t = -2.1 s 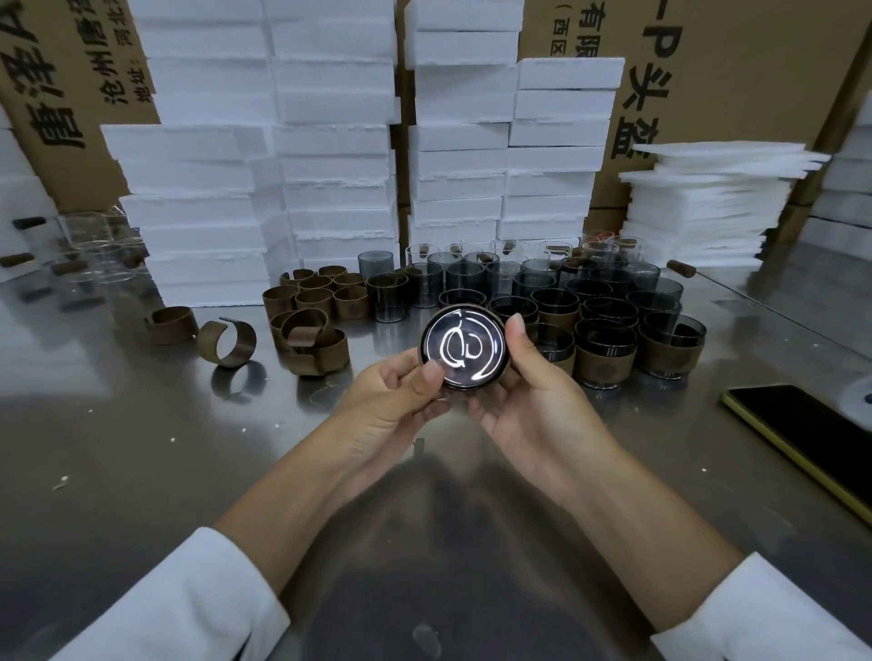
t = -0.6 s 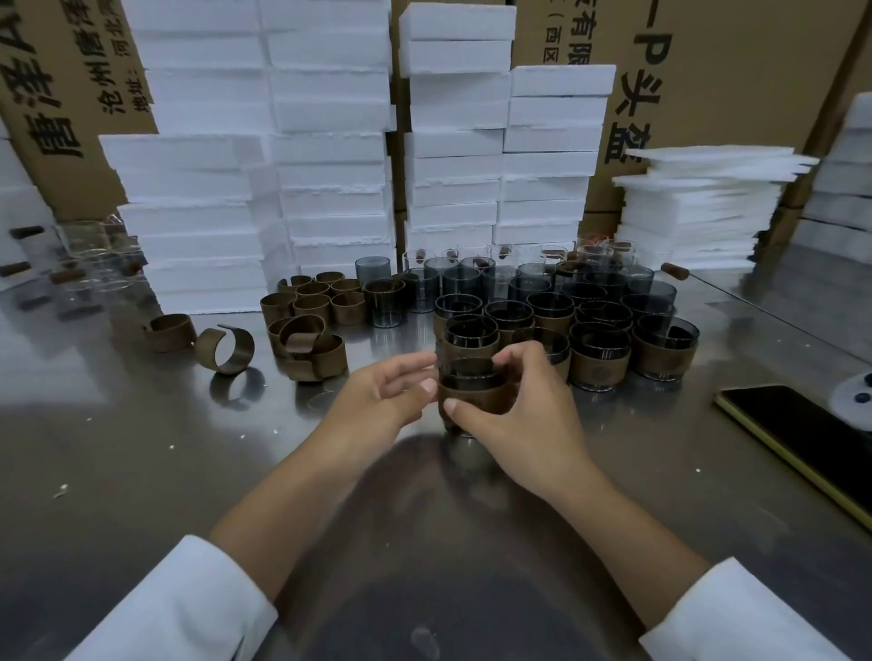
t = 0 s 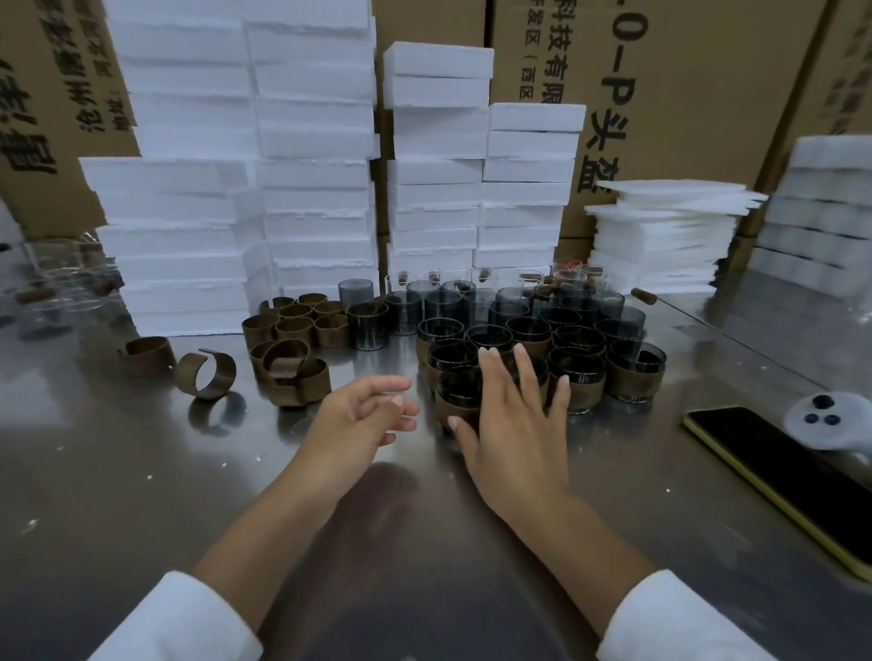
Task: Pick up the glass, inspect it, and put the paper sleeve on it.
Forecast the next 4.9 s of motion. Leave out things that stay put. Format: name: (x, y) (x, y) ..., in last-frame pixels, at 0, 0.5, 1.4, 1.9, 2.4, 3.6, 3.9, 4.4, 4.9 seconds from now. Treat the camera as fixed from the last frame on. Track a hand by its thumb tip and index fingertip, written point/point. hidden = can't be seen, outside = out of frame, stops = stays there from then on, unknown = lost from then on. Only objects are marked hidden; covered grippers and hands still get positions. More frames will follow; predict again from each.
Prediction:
smoked glass with brown sleeve: (461, 402) (454, 382) (454, 382) (454, 382) hidden hidden hidden hidden hidden
smoked glass tumbler: (512, 307) (512, 307) (505, 304) (488, 319) (488, 386) (496, 391) (485, 400) (489, 405) (511, 397)
left hand: (399, 395)/(413, 381) (404, 396)/(415, 381) (400, 392)/(406, 375) (414, 371)/(425, 361) (442, 365)/(468, 359) (450, 371)/(471, 350) (450, 369)/(472, 354) (481, 382)/(498, 360) (491, 393)/(515, 373)
right hand: (450, 405)/(483, 340) (451, 352)/(465, 319) (494, 307)/(499, 309) (482, 313)/(497, 296) (470, 381)/(468, 364) (451, 403)/(469, 368) (440, 423)/(456, 381) (435, 438)/(446, 388) (454, 408)/(486, 383)

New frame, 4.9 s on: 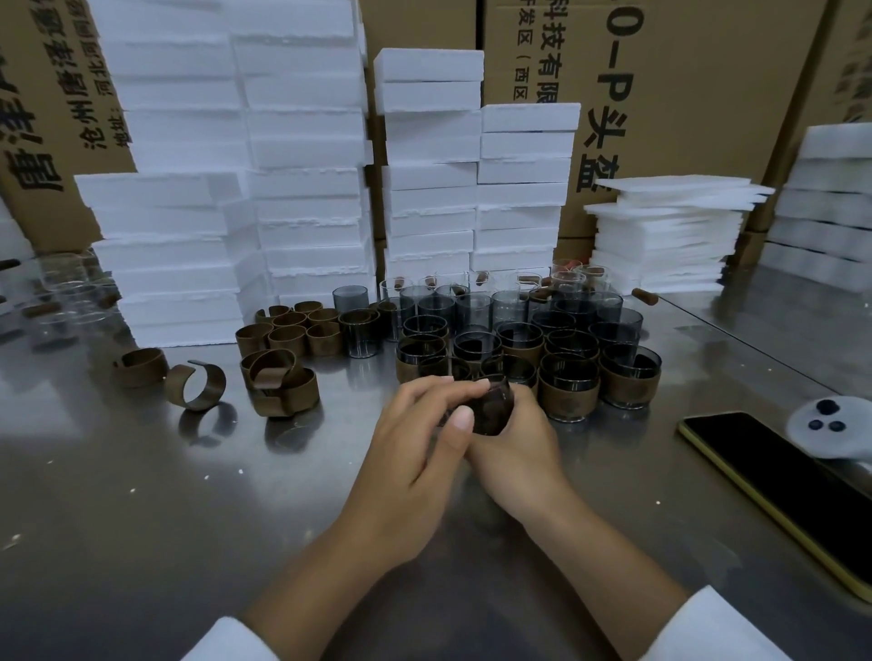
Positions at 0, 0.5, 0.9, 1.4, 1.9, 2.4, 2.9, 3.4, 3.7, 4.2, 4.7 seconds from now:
smoked glass tumbler: (484, 409) (476, 402) (462, 412) (470, 416) (473, 403) (452, 407) (433, 393) (455, 397) (448, 391) (457, 399) (452, 386)
left hand: (460, 406)/(491, 383) (424, 388)/(450, 368) (434, 386)/(461, 367) (450, 391)/(484, 380) (441, 384)/(444, 365) (443, 406)/(448, 374) (445, 405)/(436, 360) (459, 413)/(451, 364) (455, 414)/(449, 359) (475, 420)/(469, 356) (460, 415)/(451, 355)
right hand: (432, 420)/(464, 393) (431, 416)/(461, 387) (413, 442)/(431, 402) (416, 433)/(443, 405) (429, 415)/(454, 385) (411, 434)/(447, 364) (482, 393)/(466, 389) (485, 383)/(437, 386) (483, 376)/(422, 404) (483, 393)/(468, 387) (479, 378)/(431, 391)

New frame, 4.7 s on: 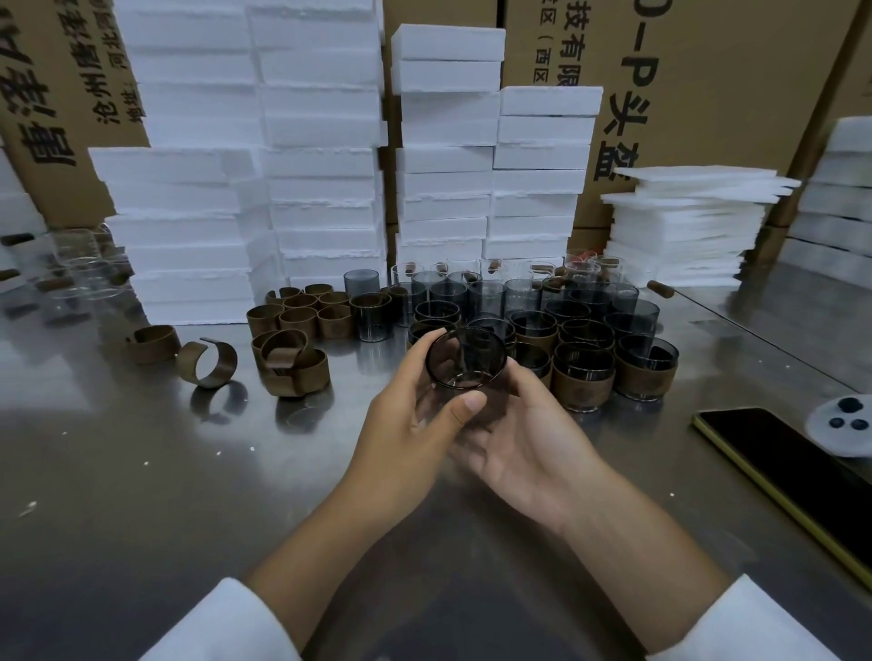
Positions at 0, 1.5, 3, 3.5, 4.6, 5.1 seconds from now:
left hand: (476, 399)/(468, 338) (437, 357)/(472, 366) (439, 345)/(482, 349) (452, 370)/(469, 366) (452, 360)/(477, 360) (454, 379)/(457, 358)
right hand: (494, 363)/(445, 375) (481, 352)/(449, 359) (503, 339)/(460, 340) (481, 358)/(475, 340) (501, 335)/(440, 360) (476, 360)/(456, 349)

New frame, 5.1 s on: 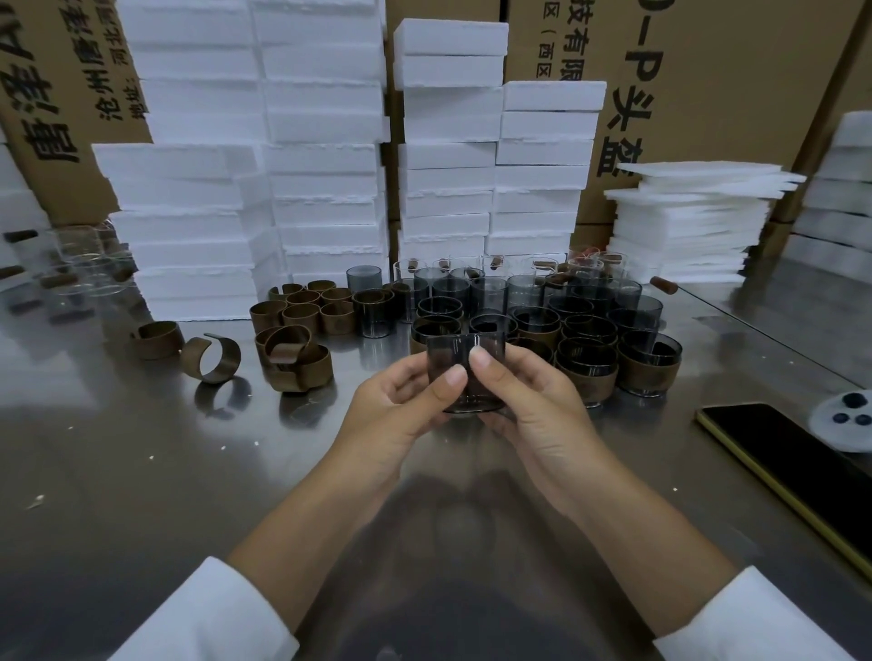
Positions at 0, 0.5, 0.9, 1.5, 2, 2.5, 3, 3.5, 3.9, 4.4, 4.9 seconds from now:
smoked glass tumbler: (467, 371) (463, 360) (467, 367) (456, 354) (474, 344) (465, 348) (470, 365) (467, 388) (477, 391) (479, 382) (482, 377)
brown paper sleeve: (211, 358) (211, 358) (211, 358) (211, 358) (211, 359) (211, 359) (360, 281) (452, 329) (471, 334) (484, 362) (488, 364)
left hand: (458, 374)/(460, 353) (450, 356)/(477, 349) (448, 340)/(466, 321) (448, 367)/(452, 352) (263, 336)/(241, 326) (210, 356)/(200, 363) (367, 297)/(352, 266) (452, 361)/(450, 321) (467, 348)/(449, 306) (496, 383)/(472, 315) (485, 380)/(499, 353)
right hand: (479, 354)/(460, 344) (505, 337)/(474, 341) (497, 333)/(460, 330) (456, 367)/(445, 346) (485, 354)/(459, 368) (479, 358)/(451, 374) (478, 358)/(454, 380) (466, 362)/(446, 376) (489, 344)/(470, 338) (497, 339)/(470, 338) (493, 363)/(478, 345)

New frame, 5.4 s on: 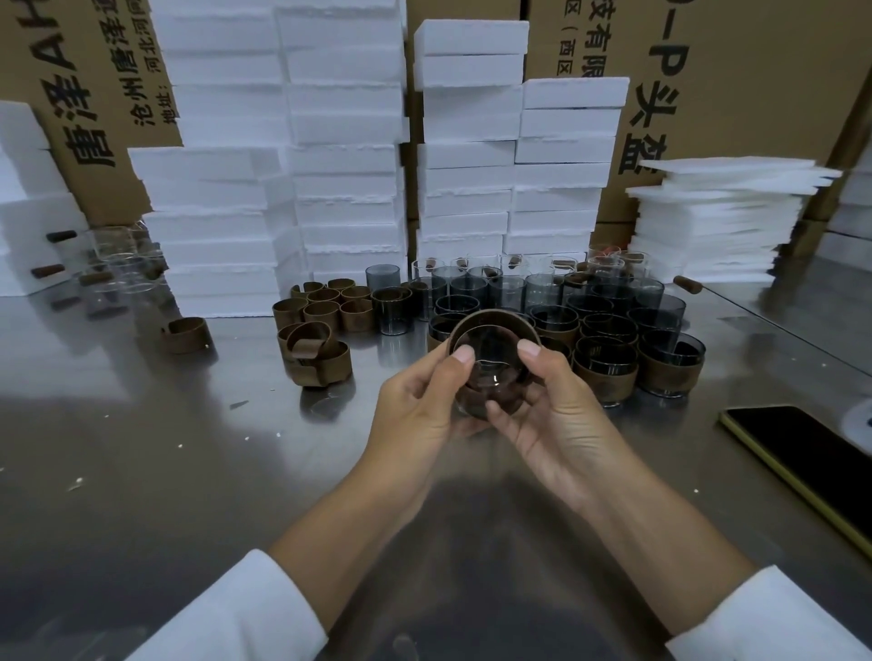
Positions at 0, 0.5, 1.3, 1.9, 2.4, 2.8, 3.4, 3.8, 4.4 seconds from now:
smoked glass tumbler: (492, 371) (479, 355) (485, 362) (500, 376) (494, 405) (478, 376) hidden hidden (459, 373)
brown paper sleeve: (492, 350) (478, 347) (475, 368) (495, 359) (492, 417) (471, 388) hidden hidden (457, 380)
smoked glass tumbler: (392, 311) (392, 311) (392, 311) (392, 311) (392, 311) (392, 311) (392, 311) (384, 305) (365, 274)
left hand: (470, 351)/(499, 341) (464, 354)/(474, 345) (461, 376)/(476, 342) (482, 408)/(451, 349) (427, 378)/(426, 366) (423, 372)/(429, 361) (387, 348)/(389, 334) (368, 342)/(370, 328) (342, 310)/(332, 303)
right hand: (511, 345)/(488, 337) (521, 328)/(465, 347) (519, 341)/(481, 347) (503, 352)/(499, 339) (466, 417)/(495, 371) (462, 381)/(496, 323) (401, 310)/(418, 288) (378, 304)/(398, 306) (346, 279)/(371, 258)

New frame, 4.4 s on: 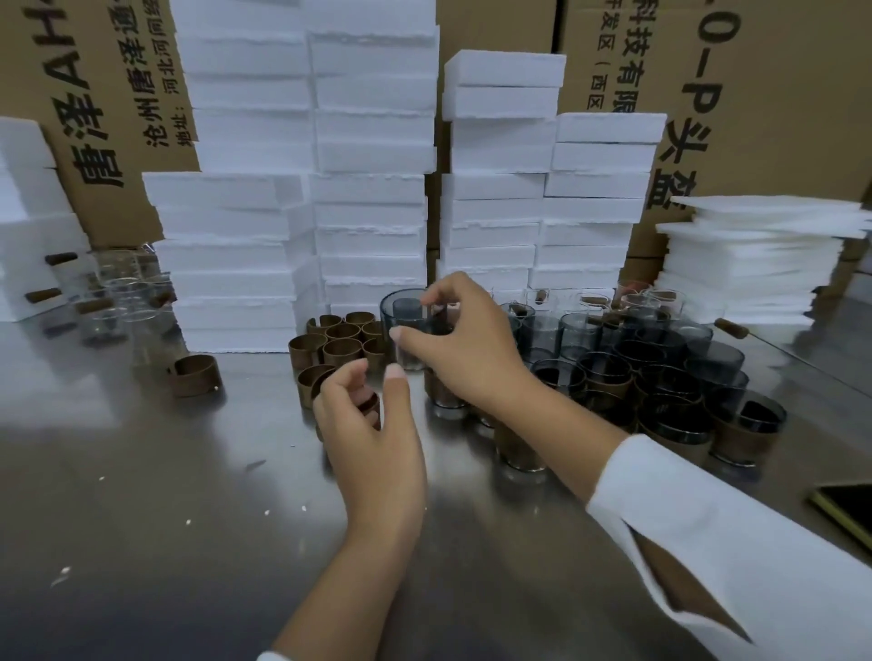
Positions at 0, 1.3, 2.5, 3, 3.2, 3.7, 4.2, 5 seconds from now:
smoked glass tumbler: (413, 324) (527, 445) (520, 461) (540, 451) (532, 445) (511, 457) (525, 455) (481, 432)
left hand: (386, 365)/(373, 356) (534, 438)/(534, 379) (504, 421)/(529, 388) (510, 429)/(523, 396) (485, 416)/(495, 388) (484, 412)/(500, 379) (478, 405)/(517, 391) (505, 431)/(479, 380)
right hand: (389, 329)/(418, 305) (493, 441)/(502, 401) (455, 488)/(486, 410) (480, 454)/(523, 407) (486, 448)/(531, 406) (456, 490)/(488, 408) (477, 462)/(521, 407) (471, 462)/(480, 393)

